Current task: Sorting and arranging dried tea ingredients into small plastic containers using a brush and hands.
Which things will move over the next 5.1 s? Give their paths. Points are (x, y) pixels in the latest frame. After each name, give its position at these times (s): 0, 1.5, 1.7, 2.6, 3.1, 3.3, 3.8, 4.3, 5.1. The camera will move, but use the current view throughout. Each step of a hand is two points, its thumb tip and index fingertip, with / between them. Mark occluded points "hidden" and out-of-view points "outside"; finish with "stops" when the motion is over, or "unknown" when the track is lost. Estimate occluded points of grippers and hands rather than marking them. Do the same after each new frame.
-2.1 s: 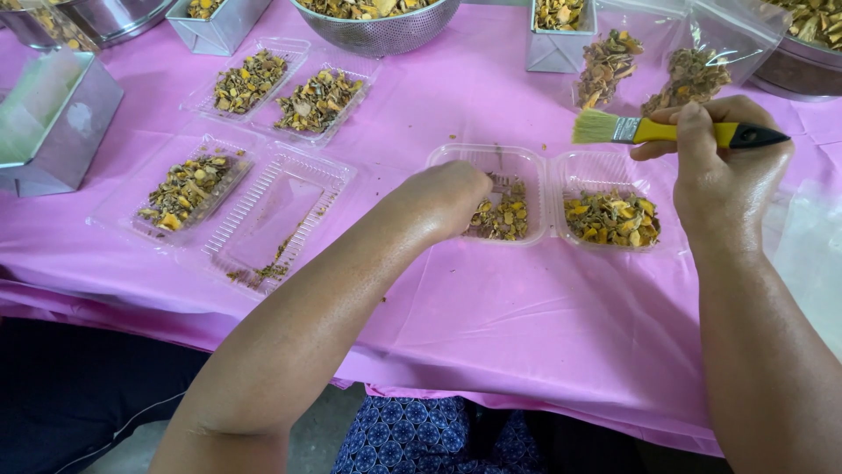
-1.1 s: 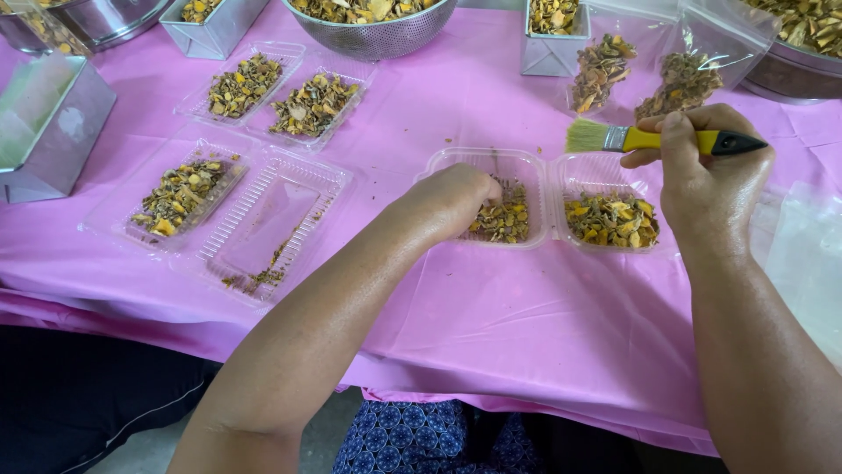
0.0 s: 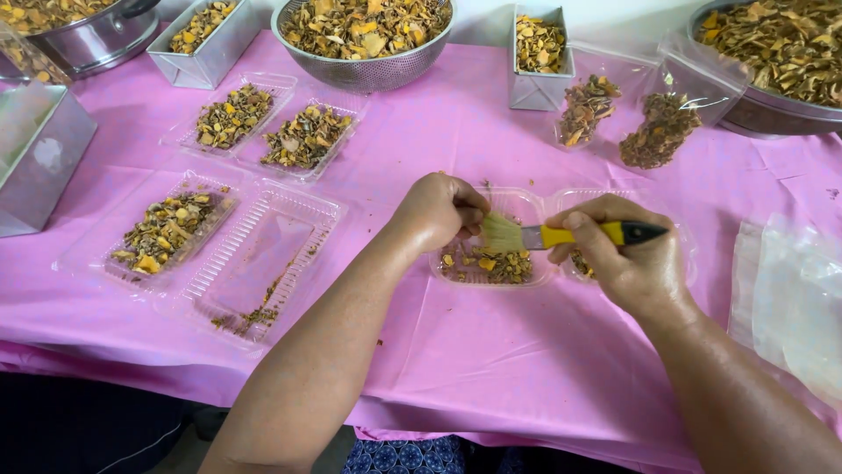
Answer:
yellow-handled brush: (566, 236) (620, 212) (626, 191) (699, 162) (714, 161) (696, 166) (656, 183) (595, 211) (692, 162)
brown dried tea piece: (484, 211) (513, 205) (515, 193) (554, 202) hidden hidden hidden hidden hidden
small yellow dried tea piece: hidden hidden hidden hidden hidden hidden hidden (492, 201) (542, 204)
left hand: (481, 216)/(488, 207) (482, 201)/(521, 157) (482, 195)/(519, 155) (546, 199)/(571, 182) (520, 235)/(531, 243) (485, 277)/(488, 264) (483, 228)/(498, 220) (484, 201)/(489, 177) (540, 206)/(542, 186)
right hand: (567, 215)/(554, 219) (641, 178)/(637, 204) (657, 166)/(634, 182) (729, 138)/(719, 152) (741, 135)/(726, 156) (722, 139)/(710, 155) (673, 158)/(658, 177) (602, 206)/(590, 211) (715, 142)/(701, 158)

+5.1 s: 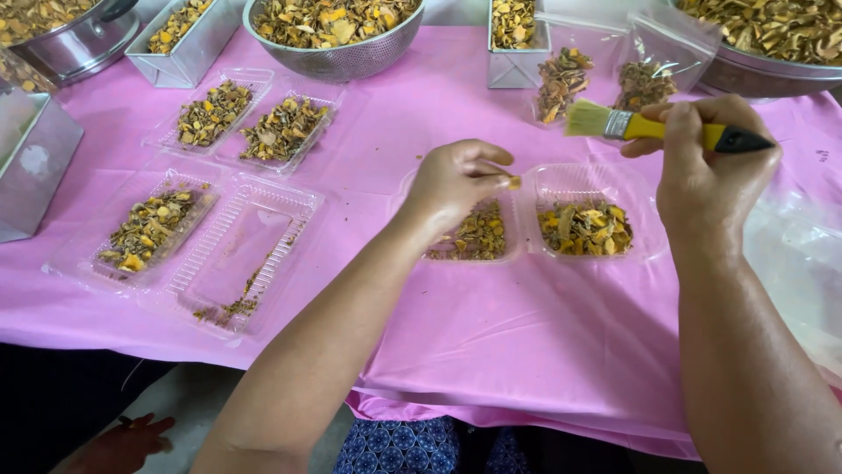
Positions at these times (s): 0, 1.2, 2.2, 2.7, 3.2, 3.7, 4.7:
yellow-handled brush: (658, 129) (625, 153) (543, 193) (577, 174) (602, 152) (576, 182) (671, 131)
small tan dried tea piece: hidden hidden (460, 187) (470, 187) (480, 179) hidden hidden
left hand: (513, 183)/(514, 163) (463, 214)/(482, 196) (457, 200)/(462, 129) (453, 188)/(469, 110) (462, 200)/(499, 134) (463, 198)/(504, 142) (494, 198)/(522, 201)
right hand: (679, 106)/(667, 124) (639, 128)/(626, 149) (552, 177)/(543, 183) (587, 149)/(573, 162) (623, 132)/(611, 151) (593, 150)/(585, 168) (697, 104)/(689, 121)

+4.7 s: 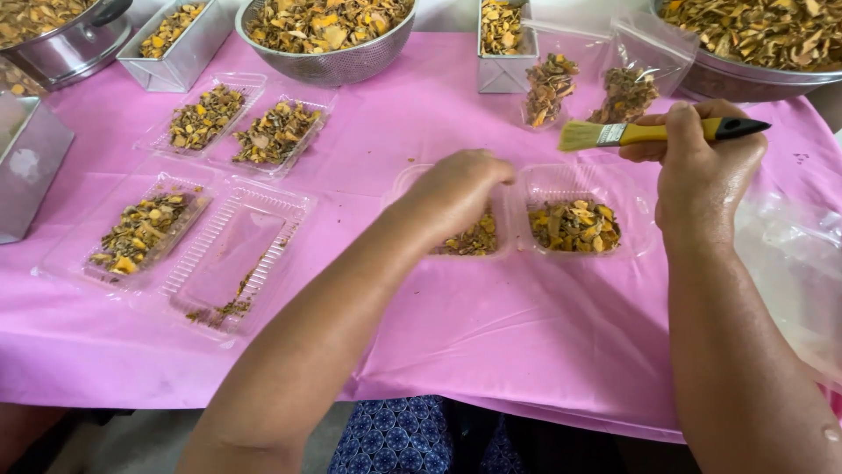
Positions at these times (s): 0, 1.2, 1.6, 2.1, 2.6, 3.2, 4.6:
yellow-handled brush: (654, 133) (639, 139) (637, 140) (629, 143) (633, 140) (635, 139) (555, 175)
left hand: (484, 199)/(512, 201) (455, 230)/(465, 235) (478, 211)/(474, 214) (448, 228)/(450, 226) (443, 236)/(454, 235) (470, 247)/(484, 245) (465, 191)/(471, 179)
right hand: (678, 107)/(670, 124) (659, 111)/(654, 126) (653, 113)/(648, 127) (644, 115)/(636, 130) (651, 113)/(641, 129) (653, 112)/(644, 126) (569, 153)/(560, 168)

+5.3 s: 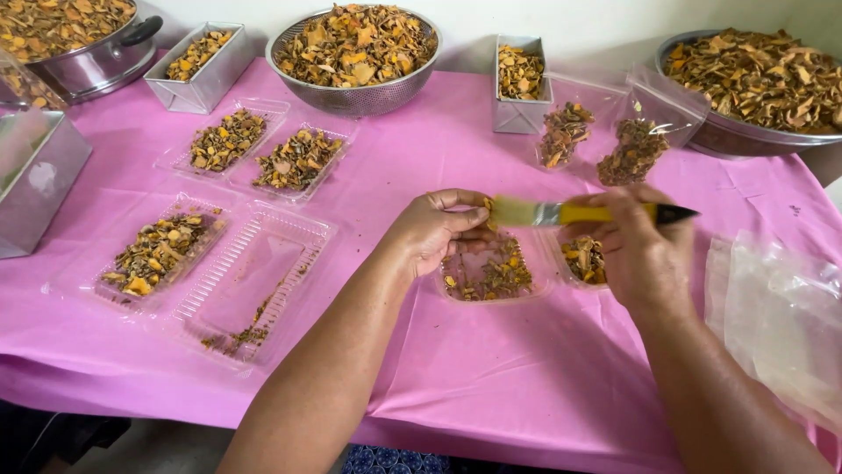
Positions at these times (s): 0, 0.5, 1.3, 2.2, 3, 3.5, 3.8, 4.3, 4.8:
yellow-handled brush: (588, 213) (538, 248) (567, 215) (587, 213) (566, 230) (654, 176) (663, 179) (662, 183) (607, 185)
orange-yellow dried tea slice: (489, 212) (483, 196) (482, 194) (478, 192) (475, 195) (563, 226) hidden hidden hidden
left hand: (489, 214)/(489, 203) (482, 196)/(482, 183) (472, 197)/(476, 182) (474, 201)/(479, 185) (476, 195)/(476, 183) (548, 231)/(566, 232) (553, 257)/(561, 268) (523, 259)/(527, 268) (479, 277)/(491, 285)
right hand: (603, 193)/(591, 209) (518, 288)/(518, 277) (576, 229)/(559, 215) (597, 218)/(576, 218) (574, 221)/(557, 213) (673, 174)/(657, 169) (679, 173)/(659, 168) (678, 176)/(659, 169) (600, 202)/(586, 191)

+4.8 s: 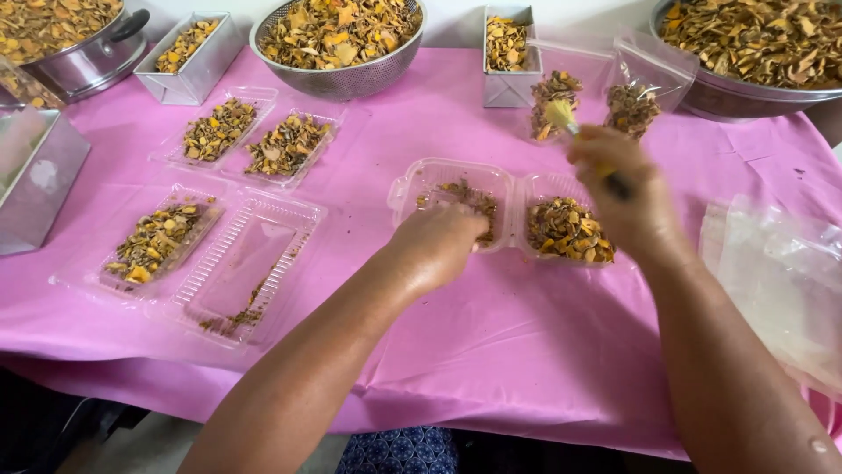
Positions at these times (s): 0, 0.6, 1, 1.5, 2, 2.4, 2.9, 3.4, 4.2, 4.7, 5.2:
yellow-handled brush: (589, 150) (553, 198) (556, 194) (558, 191) (559, 190) (568, 183) (577, 188) (560, 197) (558, 208) (565, 211) (561, 201)
small clear clamshell container with dried tea: (514, 215) (513, 244) (521, 237) (521, 236) (527, 235) (522, 230) stops
left hand: (465, 250)/(478, 258) (454, 243)/(476, 236) (477, 264)/(482, 252) (490, 247)/(485, 247) (500, 231)/(505, 239) (469, 234)/(492, 231) (472, 207)/(473, 196) (471, 208)/(473, 197) (475, 209)/(479, 195) (473, 215)/(480, 199) (452, 205)/(473, 164)
right hand: (583, 168)/(568, 158) (532, 225)/(524, 215) (536, 228)/(529, 213) (539, 224)/(534, 209) (540, 217)/(537, 204) (551, 199)/(542, 186) (605, 160)/(572, 178) (579, 172)/(553, 190) (570, 184)/(550, 205) (568, 181)/(550, 201) (565, 174)/(546, 192)

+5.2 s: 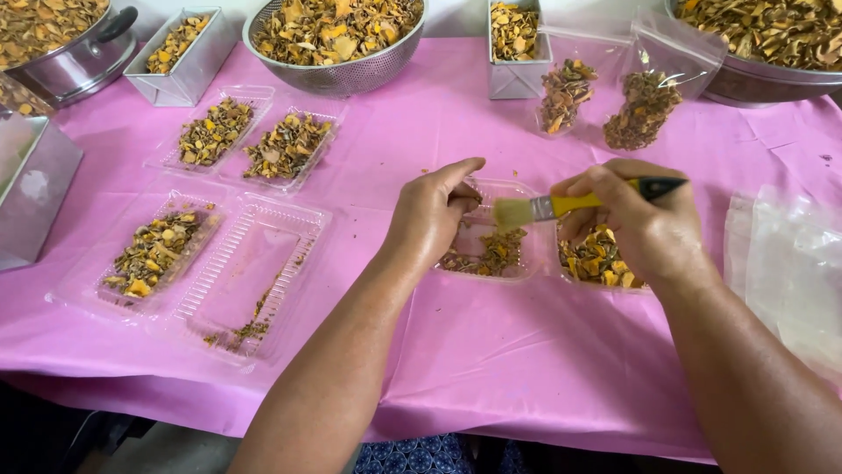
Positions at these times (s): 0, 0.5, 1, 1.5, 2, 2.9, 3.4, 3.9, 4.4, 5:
yellow-handled brush: (583, 201) (588, 185) (573, 211) (592, 199) (612, 183) (570, 211) (587, 201) (699, 131) (685, 140) (680, 141)
left hand: (463, 205)/(484, 162) (476, 186)/(469, 157) (476, 185)/(471, 164) (490, 213)/(494, 185) (486, 232)/(487, 168) (475, 189)/(472, 167) (469, 182)/(465, 166) (531, 197)/(531, 170) (574, 240)/(628, 243) (585, 230)/(588, 235)
right hand: (587, 172)/(566, 192) (610, 169)/(583, 180) (585, 181)/(564, 202) (611, 169)/(587, 186) (638, 154)/(606, 174) (584, 184)/(562, 204) (600, 173)/(577, 193) (724, 108)/(692, 124) (709, 109)/(678, 132) (701, 116)/(672, 132)

